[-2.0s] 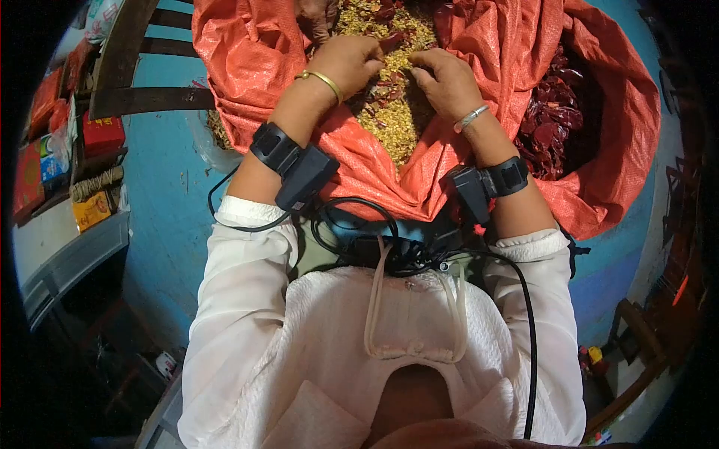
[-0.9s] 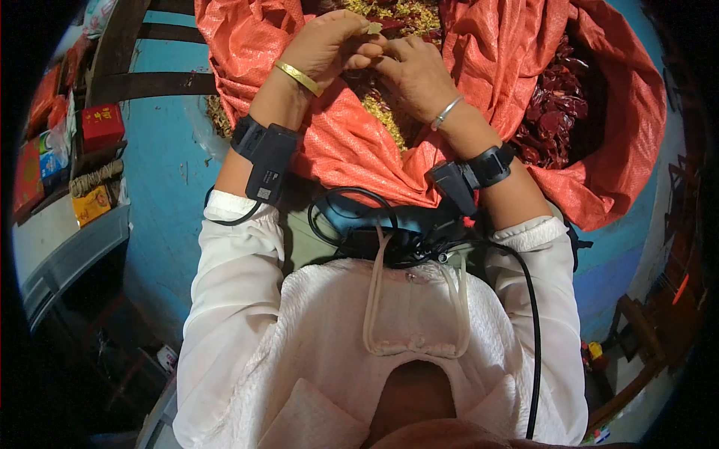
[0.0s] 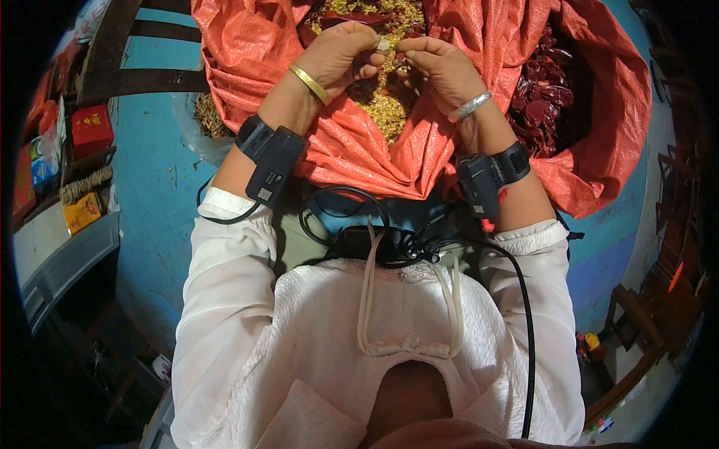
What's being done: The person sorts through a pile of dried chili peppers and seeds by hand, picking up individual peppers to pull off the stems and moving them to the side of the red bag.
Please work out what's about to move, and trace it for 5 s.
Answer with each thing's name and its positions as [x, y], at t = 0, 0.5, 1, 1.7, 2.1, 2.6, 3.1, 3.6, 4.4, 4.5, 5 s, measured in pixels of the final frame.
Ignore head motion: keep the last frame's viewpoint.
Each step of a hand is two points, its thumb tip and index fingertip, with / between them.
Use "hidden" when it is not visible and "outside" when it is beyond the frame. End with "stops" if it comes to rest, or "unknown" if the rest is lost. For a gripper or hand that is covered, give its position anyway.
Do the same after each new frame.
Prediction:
small pale chili stem scrap: [383, 45] hidden hidden hidden hidden [375, 61] [375, 61] [375, 61] [370, 42] [369, 39] [365, 26]
left hand: [376, 35]/[377, 38] [363, 29]/[374, 30] [384, 70]/[381, 67] [385, 58]/[387, 47] [385, 44]/[388, 30] [359, 21]/[368, 10] [378, 11]/outside [377, 14]/[374, 5] [377, 51]/[373, 44] [376, 45]/[366, 40] [355, 17]/[377, 20]
right hand: [408, 52]/[398, 47] [417, 56]/[401, 34] [427, 56]/[421, 44] [409, 64]/[418, 60] [397, 66]/[405, 65] [408, 62]/[407, 61] [406, 64]/[410, 61] [410, 56]/[405, 49] [403, 58]/[402, 54] [397, 59]/[398, 54] [405, 41]/[394, 41]

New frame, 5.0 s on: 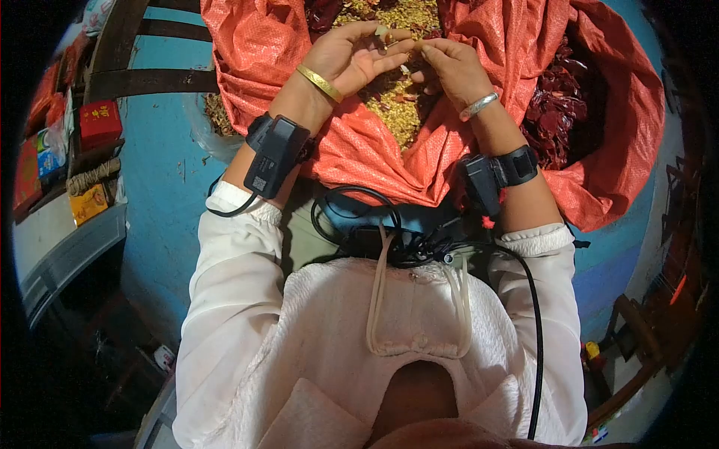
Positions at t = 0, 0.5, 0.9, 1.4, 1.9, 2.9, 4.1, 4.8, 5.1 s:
small pale chili stem scrap: [382, 31] [354, 49] [329, 67] [296, 93] [258, 106] hidden hidden hidden hidden
left hand: [372, 22]/[394, 25] [379, 45]/[392, 31] [375, 69]/[391, 43] [286, 81]/[317, 58] [267, 107]/[280, 73] [131, 124]/[135, 108] [416, 108]/[428, 84] [431, 95]/[439, 79] [497, 106]/[503, 94]
right hand: [422, 48]/[411, 47] [424, 53]/[412, 50] [423, 62]/[414, 57] [426, 77]/[415, 66] [413, 78]/[405, 68] [416, 81]/[409, 67] [557, 96]/[574, 86] [561, 100]/[568, 89] [558, 104]/[563, 96]

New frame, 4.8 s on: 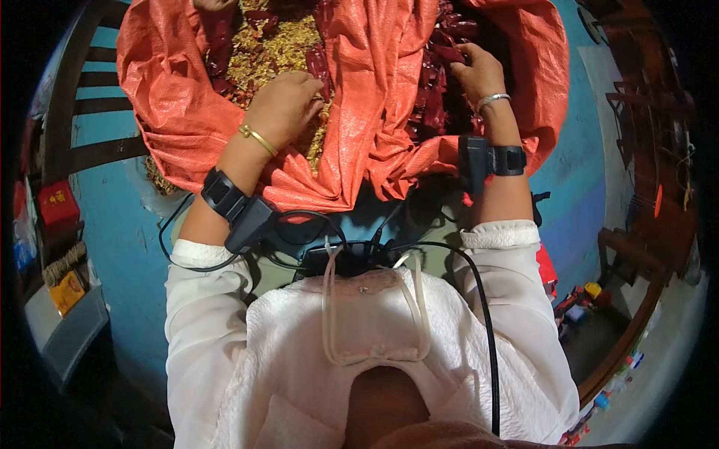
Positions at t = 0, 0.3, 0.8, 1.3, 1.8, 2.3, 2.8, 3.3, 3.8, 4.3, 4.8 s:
long glossy dark red dried chili: hidden hidden hidden hidden hidden hidden hidden hidden [426, 111] [263, 39] [276, 55]
left hand: [317, 103]/[320, 85] [369, 88]/[371, 75] [417, 152]/[422, 136] [373, 133]/[341, 120] [394, 141]/[382, 131] [385, 126]/[387, 120] [366, 123]/[363, 118] [402, 114]/[398, 86] [422, 97]/[417, 101] [248, 38]/[246, 42] [267, 48]/[256, 40]
right hand: [451, 62]/[457, 49] [451, 67]/[455, 58] [442, 99]/[456, 69] [443, 120]/[443, 92] [426, 103]/[417, 87] [463, 109]/[467, 78] [461, 122]/[460, 105] [468, 119]/[474, 104] [463, 115]/[470, 102] [457, 106]/[465, 97] [453, 109]/[460, 97]

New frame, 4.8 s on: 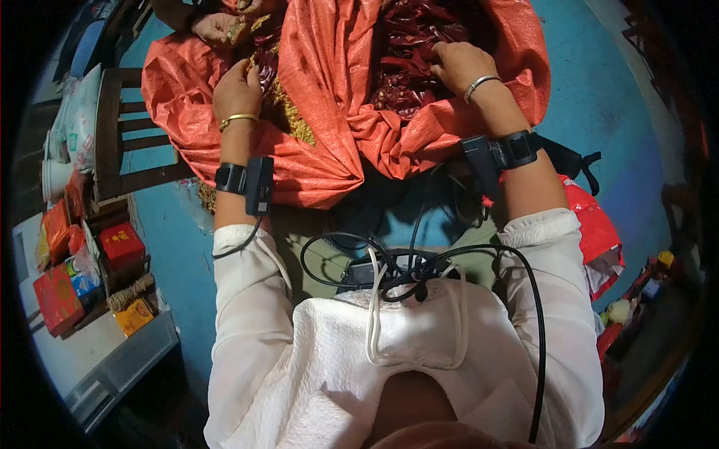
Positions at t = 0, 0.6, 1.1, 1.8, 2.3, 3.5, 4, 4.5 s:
long glossy dark red dried chili: [266, 70] [261, 83] stops
curved red dried chili: hidden hidden hidden hidden hidden [390, 60] [387, 67] [265, 58]
left hand: [258, 67]/[250, 64] [410, 86]/[412, 63] [399, 87]/[397, 80] [387, 75]/[394, 61] [388, 90]/[399, 80] [375, 69]/[378, 55] [376, 77]/[382, 55] [256, 57]/[253, 46]
right hand: [438, 67]/[442, 55] [448, 78]/[448, 56] [410, 84]/[404, 64] [411, 54]/[411, 47] [406, 102]/[402, 92] [429, 55]/[427, 41] [438, 46]/[438, 35] [428, 60]/[431, 48]

